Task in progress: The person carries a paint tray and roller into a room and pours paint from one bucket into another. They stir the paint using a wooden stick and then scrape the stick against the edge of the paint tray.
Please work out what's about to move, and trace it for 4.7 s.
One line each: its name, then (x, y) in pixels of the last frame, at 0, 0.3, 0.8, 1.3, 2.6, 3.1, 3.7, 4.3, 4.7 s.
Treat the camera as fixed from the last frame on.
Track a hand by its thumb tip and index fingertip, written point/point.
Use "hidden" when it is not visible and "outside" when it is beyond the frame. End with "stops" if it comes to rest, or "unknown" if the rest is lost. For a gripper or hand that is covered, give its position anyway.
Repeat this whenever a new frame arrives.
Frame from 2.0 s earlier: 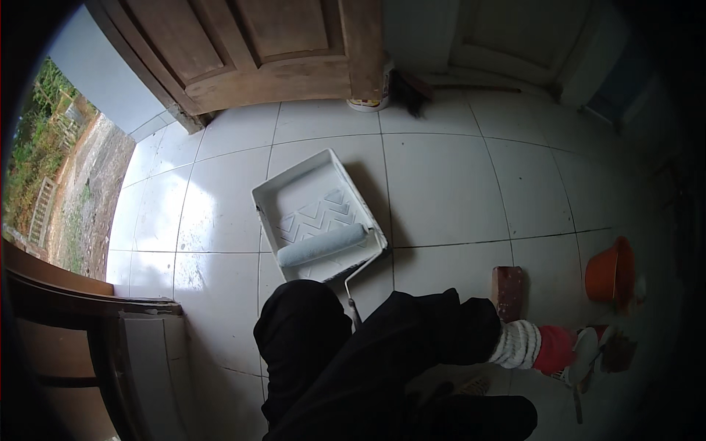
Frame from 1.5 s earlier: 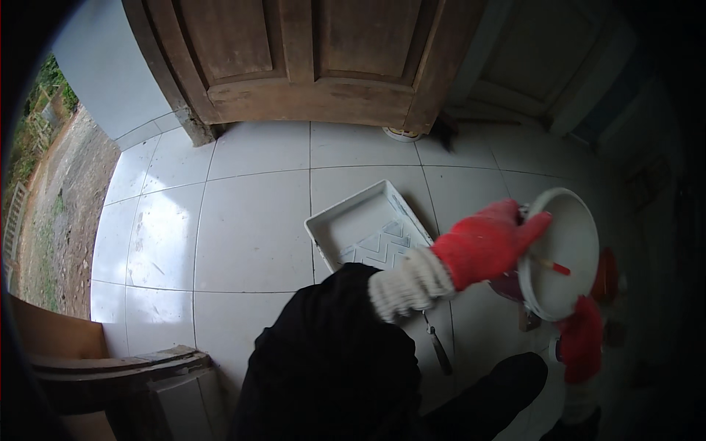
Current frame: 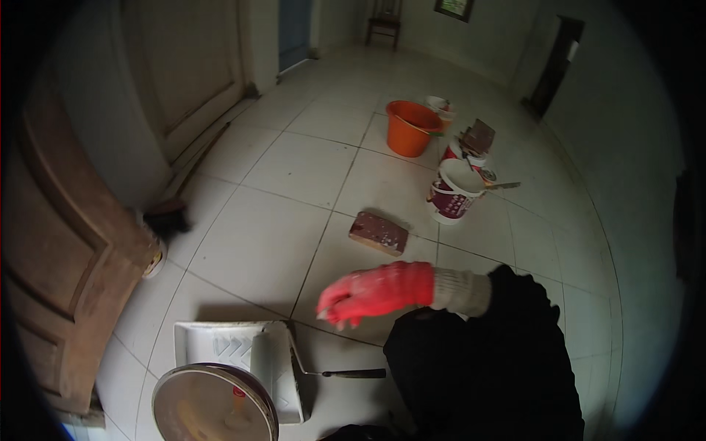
white and purple Vitex bucket with yellow logo: (215, 410) (271, 309) (384, 187) (399, 175) (423, 160) stops
paintbrush with red-tipped handle: (237, 401) (299, 302) (372, 220) (405, 182) (425, 166) stops
white and purple paint-streaked bucket: (456, 191) (456, 191) (451, 189) (459, 203) (470, 203) (467, 201) (463, 203) (463, 217) (461, 218)
flat wooden stirring stick: (493, 186) (493, 186) (487, 204) (495, 213) (503, 201) (505, 204) (501, 199) (507, 206) (504, 219)
left hand: outside (203, 358)/(184, 345) (337, 203)/(326, 196) (368, 182)/(358, 181) (460, 207)/(446, 206) (459, 214)/(444, 205) (460, 221)/(440, 212) (459, 239)/(440, 230) (457, 237)/(441, 231)
right hand: (331, 317)/(331, 321) (476, 235)/(466, 240) (461, 204)/(456, 203) (475, 220)/(469, 221) (496, 218)/(496, 207) (498, 214)/(496, 210) (498, 211)/(495, 204) (509, 220)/(506, 205) (500, 239)/(498, 221)

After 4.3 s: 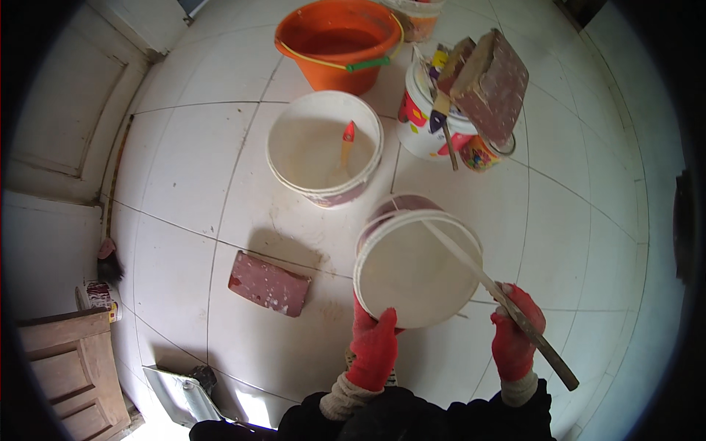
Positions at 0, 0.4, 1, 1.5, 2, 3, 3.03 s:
white and purple paint-streaked bucket: (417, 262) (412, 265) (402, 266) (399, 267) (427, 244) (452, 244) (454, 245)
flat wooden stirring stick: (500, 298) (473, 336) (478, 316) (458, 324) (504, 274) (521, 264) (522, 266)
left hand: (391, 314)/(368, 280) (388, 313)/(369, 284) (380, 313)/(362, 284) (377, 313)/(360, 284) (403, 283)/(378, 245) (271, 254)/(263, 247) (273, 250)/(269, 247)
right hand: (499, 310)/(504, 284) (460, 343)/(467, 322) (465, 325)/(477, 301) (447, 330)/(454, 308) (484, 273)/(497, 249) (485, 262)/(493, 234) (490, 261)/(498, 234)

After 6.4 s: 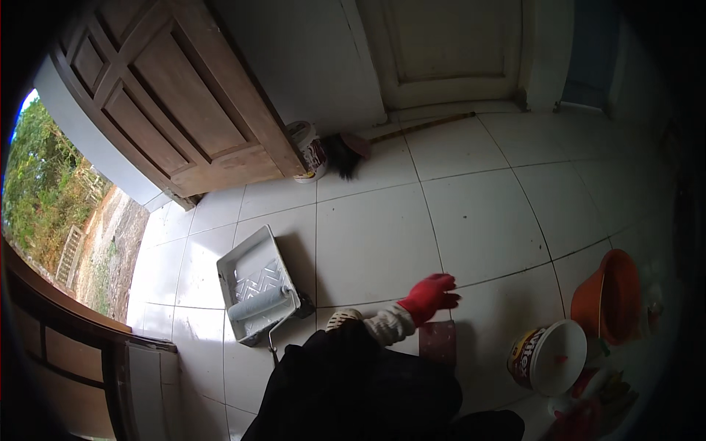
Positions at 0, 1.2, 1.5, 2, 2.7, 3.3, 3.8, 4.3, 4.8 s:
Avian paint pail: (307, 152) (328, 141) (336, 145) (371, 205) (386, 245) (383, 240) (373, 259) (365, 260) (348, 269)
round white Avian lid: (299, 137) (320, 132) (327, 134) (364, 193) (392, 239) (416, 272) (437, 322) stops
left hand: (455, 274)/(457, 274) (289, 163)/(311, 153) (289, 166)/(311, 157) (348, 185)/(349, 188) (367, 236)/(357, 226) (357, 238)/(359, 244) (354, 251)/(358, 246) (355, 256)/(359, 248) (334, 265)/(337, 257)
right hand: (587, 409)/(587, 395) (330, 152)/(334, 148) (355, 148)/(356, 154) (398, 218)/(398, 221) (421, 245)/(422, 248) (443, 304)/(449, 294) (422, 348)/(428, 342) (370, 292)/(389, 295) (358, 286)/(368, 280)

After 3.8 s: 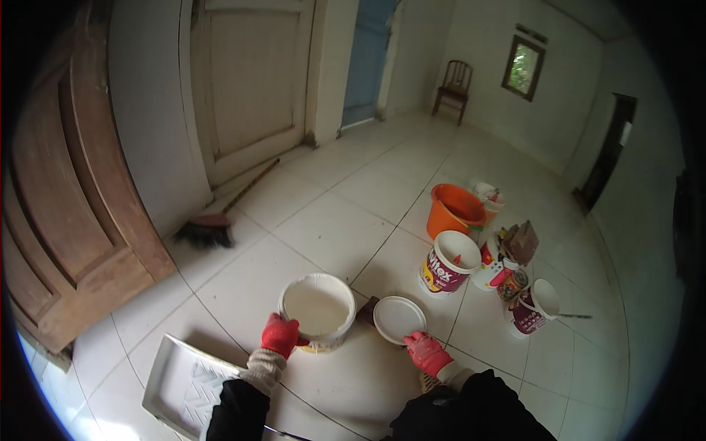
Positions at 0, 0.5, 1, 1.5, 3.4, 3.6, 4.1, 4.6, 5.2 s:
flat wooden stirring stick: (570, 315) (570, 315) (570, 315) (570, 315) (570, 315) (568, 314) (572, 296) (574, 305) (573, 319)
Avian paint pail: (317, 313) (304, 324) (310, 339) (189, 378) hidden hidden hidden hidden hidden
left hand: (294, 320)/(288, 317) (293, 327)/(286, 320) (288, 343)/(280, 338) (194, 385)/(189, 380) unknown
right hand: (406, 347)/(406, 339) (348, 333)/(353, 331) (329, 341)/(325, 335) (252, 382)/(246, 360) (563, 322)/(561, 329) (573, 305)/(572, 314) (575, 291)/(573, 290) (574, 302)/(572, 301) (552, 346)/(558, 335)

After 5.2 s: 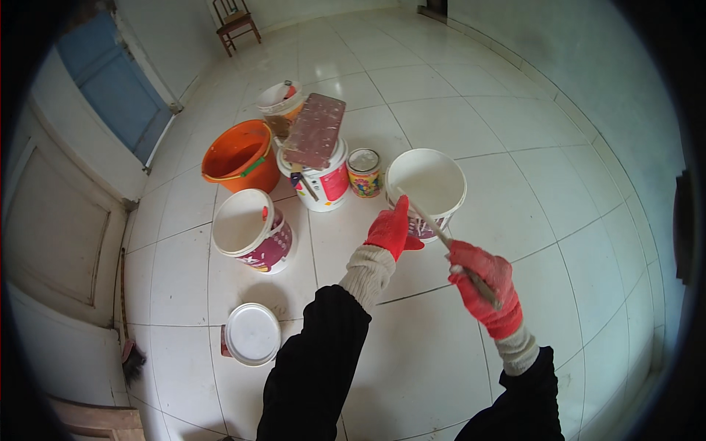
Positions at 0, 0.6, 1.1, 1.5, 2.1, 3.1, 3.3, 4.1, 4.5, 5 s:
white and purple paint-streaked bucket: (426, 193) (418, 199) (364, 238) (349, 249) stops
flat wooden stirring stick: (450, 245) (454, 267) (413, 298) (358, 327) (333, 413) (171, 407) (172, 411) (177, 407) (174, 411) (176, 415)
left hand: (406, 196)/(406, 210) (399, 221)/(394, 223) (338, 256)/(332, 258) (317, 310)/(320, 302) (266, 426)/(284, 413) (169, 397)/(175, 393) (169, 405)/(179, 400) (179, 407)/(192, 406) (179, 412)/(190, 409) (178, 417)/(191, 413)
right hand: (457, 273)/(454, 255) (458, 302)/(462, 285) (445, 326)/(440, 314) (401, 327)/(388, 317) (381, 381)/(369, 375) (248, 228)/(246, 224) (270, 211)/(270, 212) (266, 203)/(268, 200) (263, 223)/(267, 211) (268, 199)/(268, 196)

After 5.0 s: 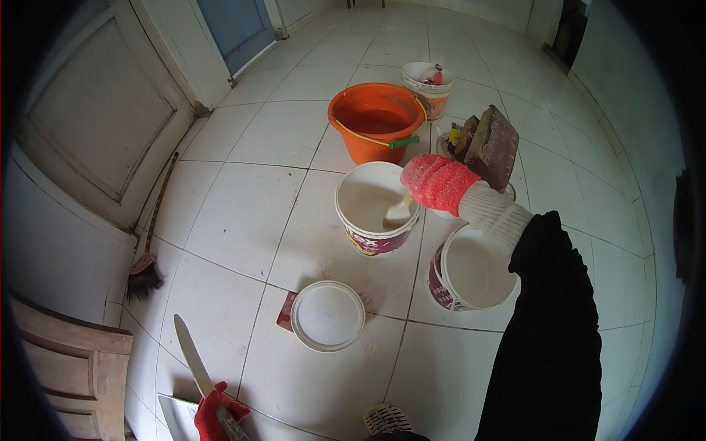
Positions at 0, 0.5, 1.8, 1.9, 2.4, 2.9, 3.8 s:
paintbrush with red-tipped handle: (403, 206) (426, 196) hidden hidden hidden hidden hidden
flat wooden stirring stick: (207, 388) (214, 390) (186, 417) (185, 428) outside outside outside
left hand: (212, 393)/(224, 387) (218, 392)/(229, 385) (192, 423)/(205, 408) outside/(192, 435) outside outside outside
right hand: (417, 189)/(417, 184) (460, 199)/(463, 194) outside/(240, 437) outside outside outside outside

